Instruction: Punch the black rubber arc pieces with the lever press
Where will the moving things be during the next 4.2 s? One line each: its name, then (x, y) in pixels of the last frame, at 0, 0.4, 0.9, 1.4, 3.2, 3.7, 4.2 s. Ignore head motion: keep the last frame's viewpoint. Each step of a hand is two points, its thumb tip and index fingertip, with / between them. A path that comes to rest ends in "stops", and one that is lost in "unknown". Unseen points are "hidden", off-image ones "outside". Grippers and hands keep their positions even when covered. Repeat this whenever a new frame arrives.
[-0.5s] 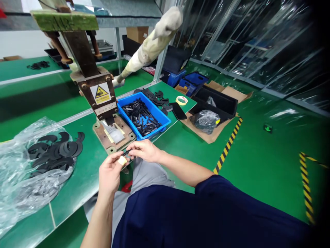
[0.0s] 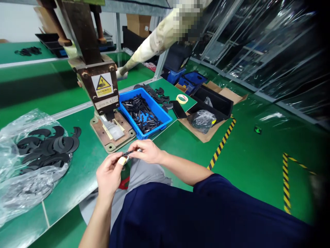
cloth-wrapped press lever: (152, 43) (152, 43) (152, 43) (152, 43) hidden (149, 98) (149, 95)
small black plastic strip: (127, 153) (125, 153) (106, 130) (109, 125) stops
black rubber arc piece: (74, 144) (74, 144) (74, 144) (74, 144) (74, 144) (87, 144) (111, 113)
left hand: (123, 159)/(122, 155) (120, 159)/(120, 154) (102, 134)/(104, 134) (105, 132)/(109, 127) (62, 155)/(66, 153) (82, 153)/(73, 154) (107, 127)/(99, 127)
right hand: (129, 157)/(129, 153) (126, 156)/(127, 153) (130, 148)/(130, 148) (163, 93)/(157, 77) unknown

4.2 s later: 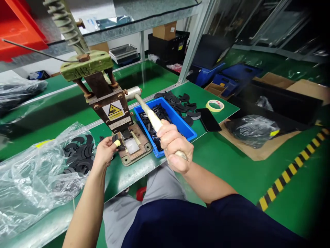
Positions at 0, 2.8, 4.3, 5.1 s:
cloth-wrapped press lever: (156, 123) (156, 123) (160, 115) (162, 71)
black rubber arc piece: (119, 140) (124, 141) (123, 141) (118, 168)
left hand: (122, 142)/(117, 140) (126, 141)/(120, 138) (124, 143)/(120, 141) (118, 173)/(115, 167)
right hand: (168, 157)/(169, 156) (167, 159)/(168, 158) (187, 161)/(171, 131) (125, 164)/(127, 166)

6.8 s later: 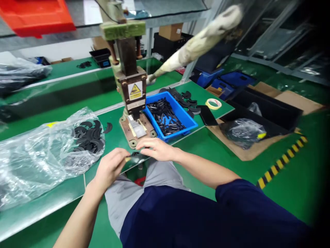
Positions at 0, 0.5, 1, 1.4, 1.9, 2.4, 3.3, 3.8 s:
black rubber arc piece: (136, 158) (50, 118) (43, 117) (37, 116) stops
small black plastic strip: hidden hidden hidden hidden hidden (157, 135) (149, 154) (138, 137)
left hand: (124, 158)/(128, 156) (53, 124)/(49, 124) unknown
right hand: (141, 153)/(138, 153) (148, 150)/(148, 153) (142, 149)/(143, 151) (162, 119)/(162, 122) (162, 125)/(163, 123) (158, 135)/(160, 136) (149, 157)/(148, 154) (151, 147)/(149, 144)

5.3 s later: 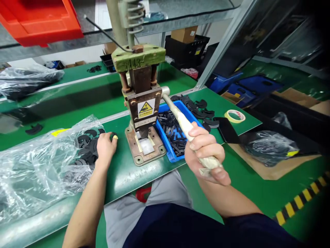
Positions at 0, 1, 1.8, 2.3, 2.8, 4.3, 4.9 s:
black rubber arc piece: (112, 136) (118, 141) (136, 140) (135, 142) (135, 140) (136, 139) (139, 140)
left hand: (116, 138)/(114, 135) (118, 145)/(116, 143) (140, 141)/(134, 141) (138, 141)/(133, 140) (125, 139)/(122, 140) (137, 141)/(131, 137) (139, 137)/(135, 135)
right hand: (215, 169)/(197, 160) (206, 170)/(195, 158) (215, 172)/(205, 159) (205, 172)/(194, 162) (209, 170)/(196, 159) (209, 168)/(201, 160) (206, 168)/(204, 160)

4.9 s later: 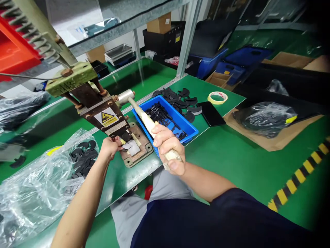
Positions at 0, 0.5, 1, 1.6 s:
cloth-wrapped press lever: (151, 127) (151, 125) (151, 123) (152, 72)
black rubber arc piece: (124, 145) (126, 146) (125, 142) (114, 161)
left hand: (124, 142)/(119, 141) (127, 144)/(125, 140) (124, 144)/(121, 144) (114, 164)/(112, 160)

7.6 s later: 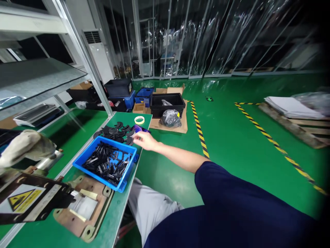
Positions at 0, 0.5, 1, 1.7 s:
right hand: (133, 142)/(132, 139) (111, 177)/(111, 172) (115, 176)/(116, 171) (112, 179)/(114, 178)

